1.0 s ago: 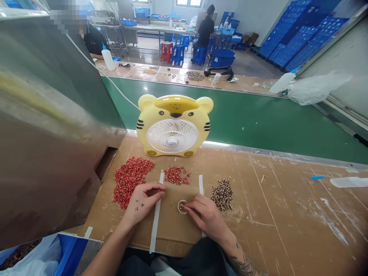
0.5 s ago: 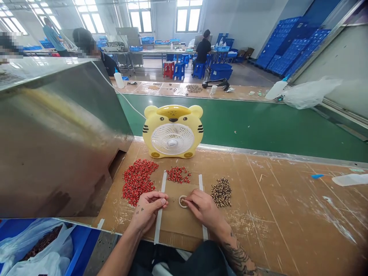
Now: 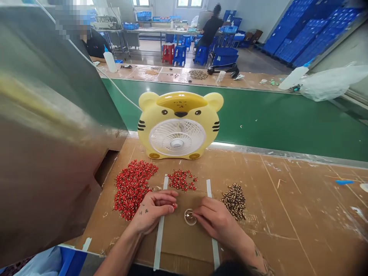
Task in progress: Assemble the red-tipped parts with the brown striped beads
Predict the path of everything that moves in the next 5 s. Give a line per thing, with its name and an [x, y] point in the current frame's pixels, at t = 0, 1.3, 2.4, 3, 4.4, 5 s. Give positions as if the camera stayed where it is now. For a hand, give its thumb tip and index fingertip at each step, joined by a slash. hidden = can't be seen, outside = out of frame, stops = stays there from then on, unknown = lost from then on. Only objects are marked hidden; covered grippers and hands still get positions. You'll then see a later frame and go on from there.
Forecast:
wooden toothpick: [191, 215] [192, 213] [192, 214] [196, 205] [191, 215] [191, 215]
small red-tipped part: [175, 206] [183, 200] stops
left hand: [176, 209]/[175, 200] [183, 202]/[183, 199] [185, 205]/[185, 200] [187, 205]/[187, 203] [185, 204]/[184, 201] [185, 203]/[185, 201]
right hand: [195, 212]/[196, 217] [196, 211]/[196, 217] [197, 212]/[195, 218] [205, 205]/[204, 209] [227, 193]/[222, 192] [225, 192]/[221, 192]

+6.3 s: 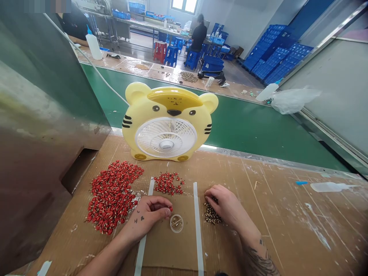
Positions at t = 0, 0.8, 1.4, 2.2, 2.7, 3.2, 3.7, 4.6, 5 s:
small red-tipped part: [171, 210] [169, 207] [171, 210] [171, 209] [174, 206] [178, 189] hidden hidden hidden
brown striped bead: [206, 197] [188, 202] [173, 210] [173, 209] [176, 205] [179, 188] hidden hidden hidden
small red-tipped part: hidden hidden hidden hidden hidden hidden [139, 198] [164, 204] [168, 205]
left hand: [172, 211]/[171, 207] [170, 210]/[170, 206] [171, 214]/[171, 210] [171, 212]/[171, 211] [173, 212]/[174, 208] [135, 198]/[140, 200] [134, 195]/[136, 200] [165, 201]/[170, 205] [168, 203]/[173, 208]
right hand: [209, 196]/[207, 201] [191, 203]/[188, 203] [174, 213]/[173, 215] [175, 210]/[171, 213] [178, 206]/[176, 209] [180, 188]/[179, 191] [184, 216]/[183, 215] [182, 224]/[179, 228] [182, 222]/[180, 227]

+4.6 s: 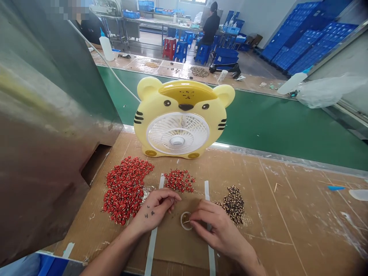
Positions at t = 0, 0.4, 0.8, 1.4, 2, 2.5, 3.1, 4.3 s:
wooden toothpick: [187, 222] [187, 220] [187, 220] [187, 220] [187, 220] [187, 221] [188, 217] [192, 205]
small red-tipped part: [174, 200] [178, 201] [179, 204] [175, 199] [175, 200] [174, 199] [180, 205] [182, 204]
left hand: [176, 198]/[181, 202] [179, 200]/[183, 205] [178, 200]/[182, 203] [174, 199]/[176, 199] [175, 199]/[177, 199] [175, 199]/[176, 199] [180, 206]/[181, 202] [182, 206]/[184, 204]
right hand: [193, 221]/[190, 225] [193, 220]/[191, 224] [194, 217]/[193, 223] [194, 217]/[194, 225] [194, 218]/[196, 227] [194, 218]/[196, 226] [194, 216]/[194, 223] [203, 205]/[202, 210]

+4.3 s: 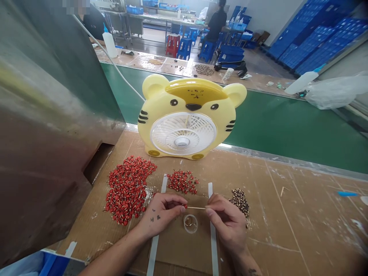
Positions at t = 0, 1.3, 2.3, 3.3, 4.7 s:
wooden toothpick: [197, 208] [191, 222] stops
brown striped bead: hidden hidden [237, 192] [214, 195] [186, 206]
right hand: [208, 209]/[207, 214] [240, 191]/[234, 190] [240, 193]/[235, 193] [221, 197]/[217, 198] [190, 208]/[186, 209]

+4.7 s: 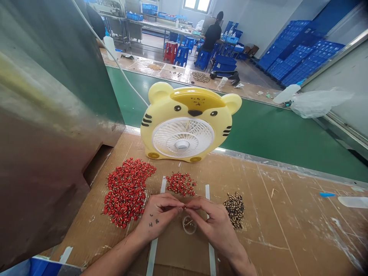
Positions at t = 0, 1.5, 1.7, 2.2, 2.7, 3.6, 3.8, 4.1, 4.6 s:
wooden toothpick: [189, 222] [189, 222] [189, 222] [191, 223] [191, 221] [196, 220] [196, 212] [193, 209] [195, 218]
small red-tipped part: hidden hidden hidden hidden [164, 194] [184, 208] stops
left hand: [181, 209]/[186, 207] [167, 177]/[173, 178] [148, 182]/[154, 183] [155, 195]/[157, 202] [162, 198]/[166, 202] [183, 209]/[185, 207] stops
right hand: [189, 209]/[186, 210] [206, 207]/[203, 210] [201, 215]/[198, 214] [196, 221]/[194, 225] [197, 220]/[196, 229] [205, 219]/[206, 226] [207, 213]/[208, 220] [203, 211]/[203, 216] [202, 217]/[202, 223]

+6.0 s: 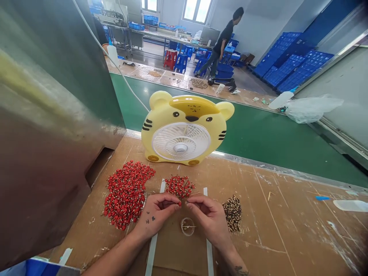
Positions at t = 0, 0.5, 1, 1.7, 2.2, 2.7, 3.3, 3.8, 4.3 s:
small red-tipped part: [180, 205] [180, 205] [179, 205] [181, 201] [191, 188] hidden hidden hidden hidden
brown striped bead: [186, 202] [181, 203] [181, 204] [182, 199] [193, 188] hidden hidden hidden hidden
small red-tipped part: hidden hidden hidden hidden hidden [148, 191] [171, 204] [177, 207] [179, 207]
left hand: [180, 207]/[180, 205] [179, 207]/[179, 206] [177, 207]/[181, 206] [178, 203]/[181, 196] [139, 197]/[143, 200] [145, 192]/[146, 199] [170, 204]/[171, 204] [180, 205]/[179, 209] [181, 207]/[182, 202]
right hand: [189, 204]/[187, 204] [183, 206]/[180, 207] [183, 206]/[179, 207] [186, 199]/[183, 201] [196, 189]/[191, 190] [197, 226]/[195, 226] [189, 230]/[187, 233] [190, 225]/[190, 230] [191, 226]/[190, 230]

